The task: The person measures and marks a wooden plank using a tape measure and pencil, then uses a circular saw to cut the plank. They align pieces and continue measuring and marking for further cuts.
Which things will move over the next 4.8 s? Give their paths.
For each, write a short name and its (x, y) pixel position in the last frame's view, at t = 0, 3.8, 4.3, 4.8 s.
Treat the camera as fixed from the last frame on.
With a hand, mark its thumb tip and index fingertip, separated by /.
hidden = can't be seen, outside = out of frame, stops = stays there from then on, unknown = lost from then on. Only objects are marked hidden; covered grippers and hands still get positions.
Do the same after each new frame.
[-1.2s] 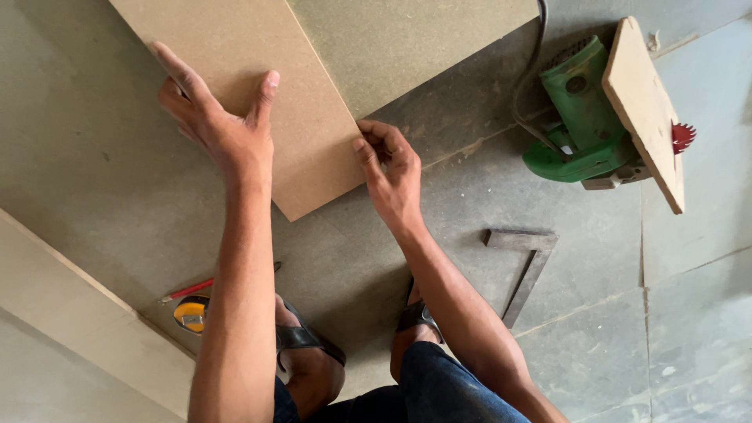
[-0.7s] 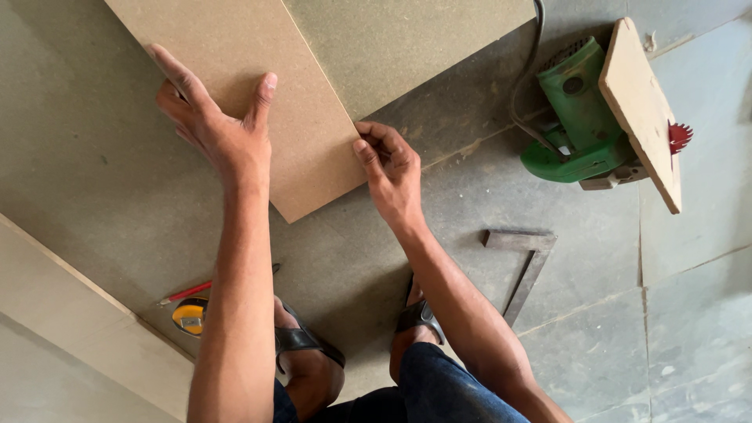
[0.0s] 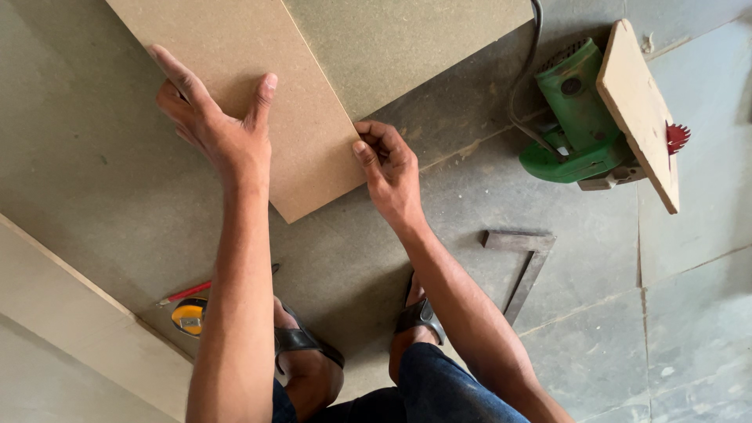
short tan rectangular board: (244, 65) (252, 76) (255, 83) (252, 73)
left hand: (274, 103)/(161, 66) (316, 86)/(275, 40) (320, 87)/(278, 40) (309, 85)/(283, 34)
right hand: (357, 144)/(356, 129) (349, 36)/(350, 3) unknown

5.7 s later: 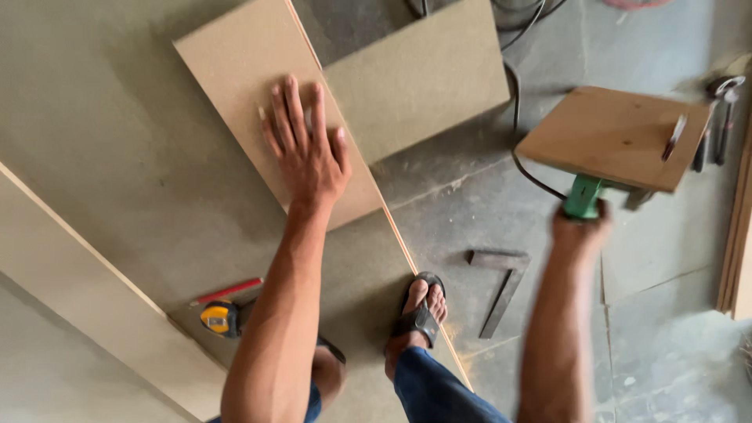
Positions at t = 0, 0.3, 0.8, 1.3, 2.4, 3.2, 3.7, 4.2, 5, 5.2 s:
green circular saw with wooden base plate: (609, 153) (625, 120) (517, 154) (429, 185) (410, 188) (388, 158) (366, 116) (343, 79) (320, 5) (330, 4)
short tan rectangular board: (277, 112) (281, 110) (279, 120) (273, 122) (270, 123) (266, 126) (264, 122) stops
left hand: (341, 130)/(314, 88) (343, 130)/(320, 88) (333, 132)/(313, 94) (333, 136)/(312, 95) (331, 135)/(310, 93) (330, 138)/(307, 96) (329, 138)/(306, 93) stops
right hand: (604, 194)/(601, 184) (691, 125)/(661, 122) (575, 196)/(567, 180) (451, 225)/(462, 222) (433, 229)/(442, 232) (422, 202)/(428, 203) (404, 160)/(414, 161) (391, 126)/(407, 124) (369, 23)/(373, 27) (399, 1)/outside

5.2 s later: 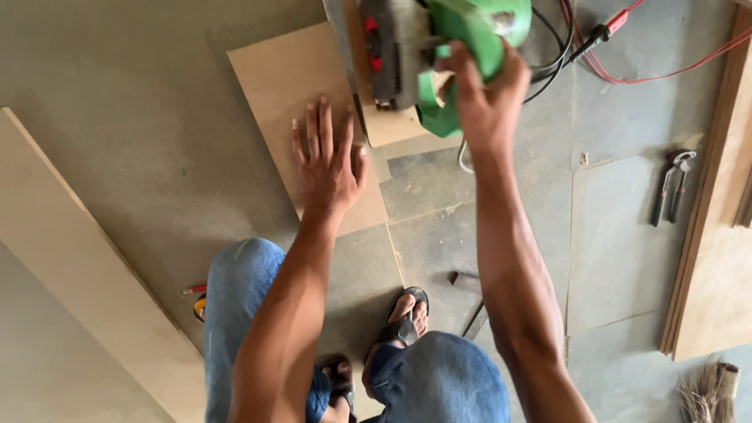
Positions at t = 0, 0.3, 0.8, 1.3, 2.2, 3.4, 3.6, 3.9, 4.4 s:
green circular saw with wooden base plate: (432, 56) (508, 99) (562, 125) (543, 191) stops
short tan rectangular board: (309, 129) (308, 128) (300, 128) (274, 161) (154, 243) stops
grey-green fibreboard piece: (378, 162) (378, 162) (378, 162) (378, 162) (298, 193) (77, 380) (83, 370) (84, 374) (90, 359)
left hand: (362, 148)/(347, 107) (361, 152)/(346, 107) (362, 138)/(336, 93) (356, 165)/(278, 130) (215, 234)/(196, 202) (143, 340)/(113, 346) (137, 319)/(108, 321) (133, 317)/(111, 318) (135, 310)/(110, 313)
right hand: (459, 45)/(455, 40) (562, 117)/(538, 119) (582, 142)/(575, 134) (561, 198)/(542, 181) (344, 195)/(341, 178) (103, 377)/(81, 364) (108, 370)/(86, 359) (111, 372)/(85, 365) (115, 358)/(99, 352)

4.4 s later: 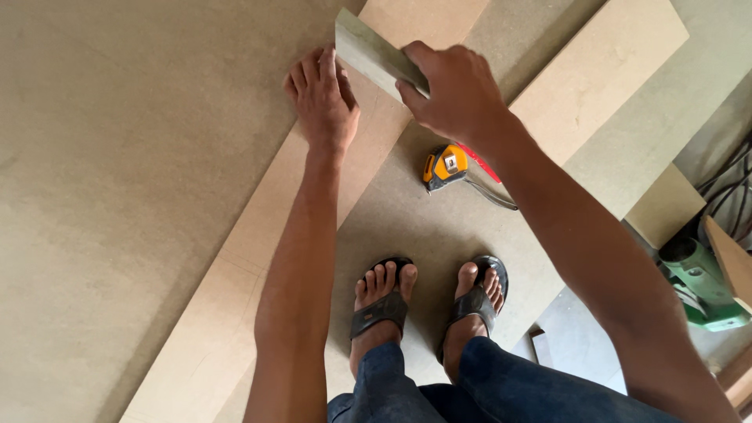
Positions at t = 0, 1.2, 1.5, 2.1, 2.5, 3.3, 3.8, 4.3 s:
grey-green fibreboard piece: (377, 55) (400, 55) (397, 55) (401, 56) (398, 55) (396, 54) (403, 46) (388, 57)
left hand: (340, 74)/(328, 45) (361, 66)/(334, 40) (361, 66)/(334, 39) (360, 66)/(333, 39) (362, 66)/(333, 40) (361, 64)/(332, 37) (344, 68)/(325, 36) (349, 72)/(331, 41)
right hand: (403, 85)/(408, 63) (416, 97)/(428, 91) (414, 98)/(424, 93) (414, 96)/(424, 89) (412, 96)/(421, 90) (413, 95)/(424, 87) (433, 61)/(442, 48) (406, 74)/(415, 53)

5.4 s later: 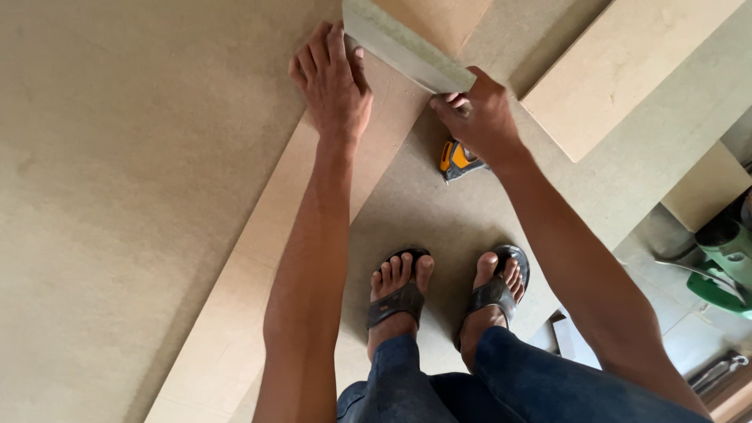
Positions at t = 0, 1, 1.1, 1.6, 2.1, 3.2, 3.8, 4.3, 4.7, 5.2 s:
right hand: (434, 103)/(441, 86) (450, 96)/(459, 89) (434, 106)/(444, 94) (434, 99)/(445, 83) (437, 100)/(445, 84) (436, 104)/(444, 88) (437, 101)/(444, 89) (433, 103)/(443, 94) stops

